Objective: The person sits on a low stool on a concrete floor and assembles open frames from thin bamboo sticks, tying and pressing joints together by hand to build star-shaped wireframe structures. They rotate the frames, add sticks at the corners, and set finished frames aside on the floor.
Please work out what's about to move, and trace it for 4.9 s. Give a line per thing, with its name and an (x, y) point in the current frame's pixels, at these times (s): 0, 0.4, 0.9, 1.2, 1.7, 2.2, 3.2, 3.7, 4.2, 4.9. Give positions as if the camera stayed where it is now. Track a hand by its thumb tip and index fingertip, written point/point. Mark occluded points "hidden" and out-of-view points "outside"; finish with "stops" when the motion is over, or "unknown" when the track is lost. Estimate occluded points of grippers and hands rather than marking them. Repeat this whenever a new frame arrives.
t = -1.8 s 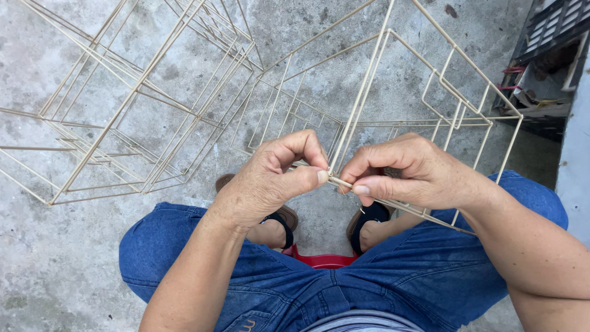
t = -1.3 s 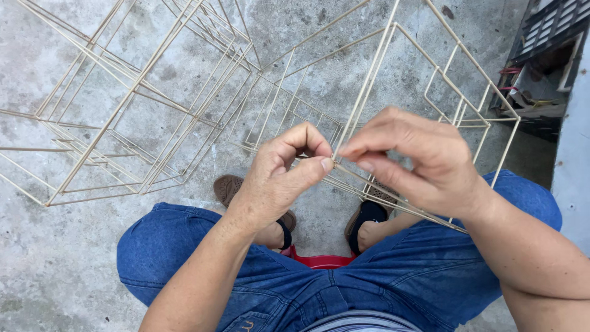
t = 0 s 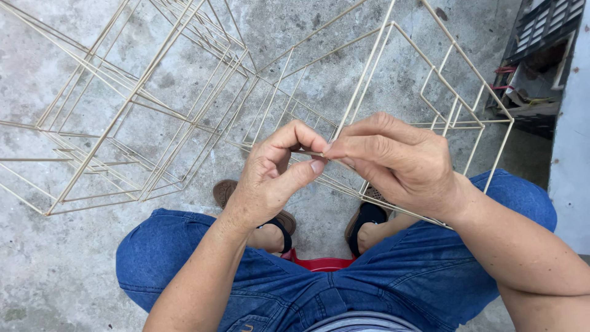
left hand: (322, 165)/(324, 154) (326, 168)/(323, 151) (326, 166)/(323, 152) (327, 165)/(323, 149) (328, 164)/(322, 144) (334, 162)/(320, 145) (313, 142)/(317, 133) (310, 158)/(316, 152) (319, 184)/(323, 169) (337, 172)/(318, 154)
right hand: (345, 159)/(338, 145) (343, 163)/(340, 151) (344, 155)/(338, 152) (346, 149)/(338, 151) (340, 145)/(332, 150) (348, 150)/(336, 153) (342, 152)/(330, 145) (333, 160)/(327, 147) (345, 159)/(339, 149) (356, 146)/(349, 143)

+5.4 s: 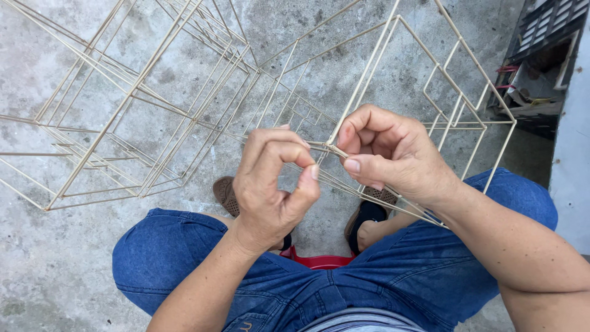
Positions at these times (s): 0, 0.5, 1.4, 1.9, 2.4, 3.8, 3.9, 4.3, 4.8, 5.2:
outer bamboo stick box frame: (385, 97) (386, 96) (387, 93) (385, 92) (383, 93) (380, 97) (380, 97) (384, 101) (382, 100) (375, 131)
smaller inner bamboo stick box frame: (380, 116) (382, 115) (384, 114) (380, 114) (379, 113) (375, 116) (375, 116) (374, 118) (372, 114) (374, 140)
left hand: (316, 165)/(308, 161) (318, 161)/(312, 157) (338, 165)/(332, 156) (334, 157)/(335, 155) (327, 153)/(326, 160) (320, 152)/(325, 152) (321, 152)/(325, 151) (325, 150)/(324, 145) (316, 153)/(310, 143) (271, 148)/(285, 120)
right hand: (348, 164)/(346, 147) (348, 165)/(359, 142) (333, 199)/(354, 176) (332, 197)/(346, 166) (342, 148)/(348, 142) (343, 156)/(341, 145) (345, 150)/(342, 146) (354, 122)/(354, 128) (370, 122)/(366, 117) outside

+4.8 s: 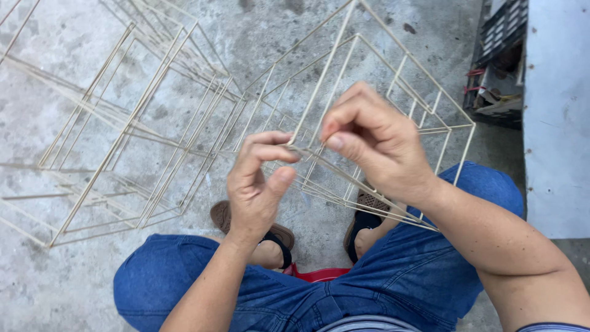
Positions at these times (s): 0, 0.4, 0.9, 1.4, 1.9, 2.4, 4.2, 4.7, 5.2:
outer bamboo stick box frame: (346, 115) (330, 146) (289, 141) (299, 134) (345, 111) outside outside stops
smaller inner bamboo stick box frame: (343, 129) (333, 154) (291, 148) (299, 143) (343, 119) outside outside stops
bunch of large bamboo stick box frames: (115, 138) (115, 138) (115, 138) (115, 138) (115, 138) (115, 138) (115, 138) (115, 138) (69, 117)
left hand: (294, 169)/(288, 160) (252, 169)/(265, 143) (223, 163)/(231, 134) (233, 148)/(245, 125) (257, 134)/(262, 93) outside outside outside (35, 173)/(44, 171)
right hand: (333, 136)/(330, 132) outside outside (540, 82)/(534, 69) (396, 103)/(387, 93) (559, 7)/(554, 5) outside outside outside

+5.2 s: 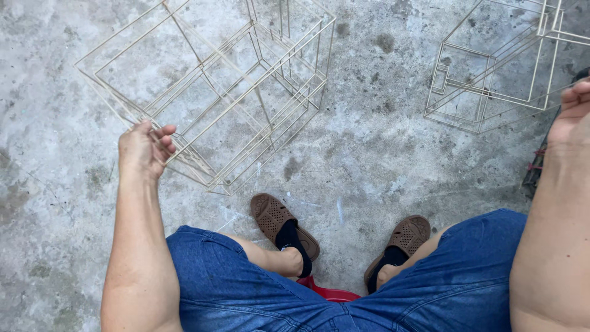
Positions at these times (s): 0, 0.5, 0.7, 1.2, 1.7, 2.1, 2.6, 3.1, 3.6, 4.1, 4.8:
bunch of large bamboo stick box frames: (217, 83) (219, 83) (224, 70) (261, 50) (292, 52) (333, 57) (370, 73) (390, 83) (365, 103) (412, 119) (392, 111)
left hand: (145, 119)/(148, 119) (149, 118)/(141, 109) (146, 114)/(134, 99) (164, 97)/(150, 73) (183, 95)/(171, 66) (198, 95)/(187, 66) (223, 99)/(213, 66) (246, 115)/(249, 94) (292, 146)/(308, 127) (344, 189)/(352, 173) (245, 128)/(250, 122)
right hand: outside (589, 69)/(584, 69) outside/(588, 73) outside outside outside outside (397, 160)/(419, 130) (341, 196)/(336, 182) (368, 263)/(355, 240) (381, 266)/(372, 246)

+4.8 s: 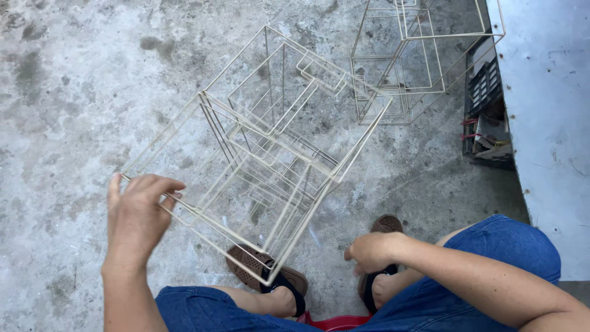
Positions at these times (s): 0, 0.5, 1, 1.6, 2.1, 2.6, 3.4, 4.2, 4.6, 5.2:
outer bamboo stick box frame: (419, 48) (419, 48) (419, 48) (417, 31) (425, 56) (385, 81) (390, 88) (430, 82) (421, 93) (415, 99)
smaller inner bamboo stick box frame: (399, 63) (399, 63) (399, 63) (399, 63) (407, 72) (368, 122) (354, 171) (331, 179) (294, 187) (307, 149)
bunch of large bamboo stick box frames: (263, 157) (233, 158) (167, 137) (140, 140) stops
left hand: (180, 195)/(183, 187) (136, 189)/(137, 187) (82, 205)/(93, 201) (92, 239)/(80, 195) (149, 168)/(149, 149) (302, 137)/(280, 94) (275, 180)/(282, 185) (255, 198)/(263, 199) (237, 154)/(250, 148) (211, 134)/(222, 128)
right hand: (358, 276)/(347, 259) (379, 138)/(377, 122) (421, 32)/(411, 44) (435, 20)/(417, 29) (483, 57)/(468, 54) (472, 67)/(444, 69) (493, 59)/(481, 55) (563, 60)/(556, 49) (567, 55)/(567, 54) (552, 50)/(553, 59)

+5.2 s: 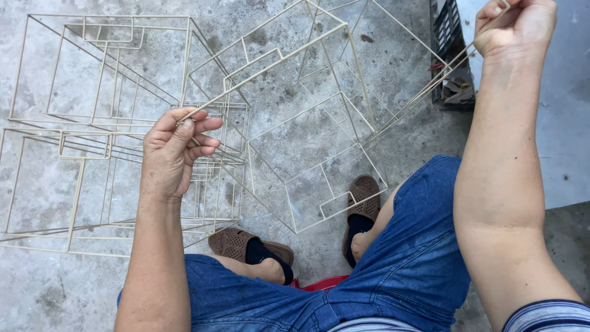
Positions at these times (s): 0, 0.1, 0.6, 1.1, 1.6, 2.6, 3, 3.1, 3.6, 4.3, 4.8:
outer bamboo stick box frame: (392, 51) (390, 49) (386, 48) (344, 44) (362, 48) (367, 56) (368, 43) (372, 36) outside outside outside
smaller inner bamboo stick box frame: (290, 120) (292, 123) (287, 123) (331, 119) (341, 137) (349, 116) (357, 100) (356, 88) (365, 14) (374, 6) (364, 15)
left hand: (189, 120)/(200, 112) (189, 120)/(200, 112) (199, 130)/(210, 122) (262, 128)/(269, 125) (274, 136)/(279, 135) (273, 116)/(285, 114) (276, 117)/(262, 104) (269, 119)/(256, 105) (241, 138)/(232, 123) (268, 147)/(259, 128) (275, 140)/(269, 123)
right hand: outside outside outside (438, 1)/outside (432, 51)/(429, 38) (425, 76)/(426, 67) (435, 44)/(434, 37) (441, 30)/(441, 22) outside outside outside

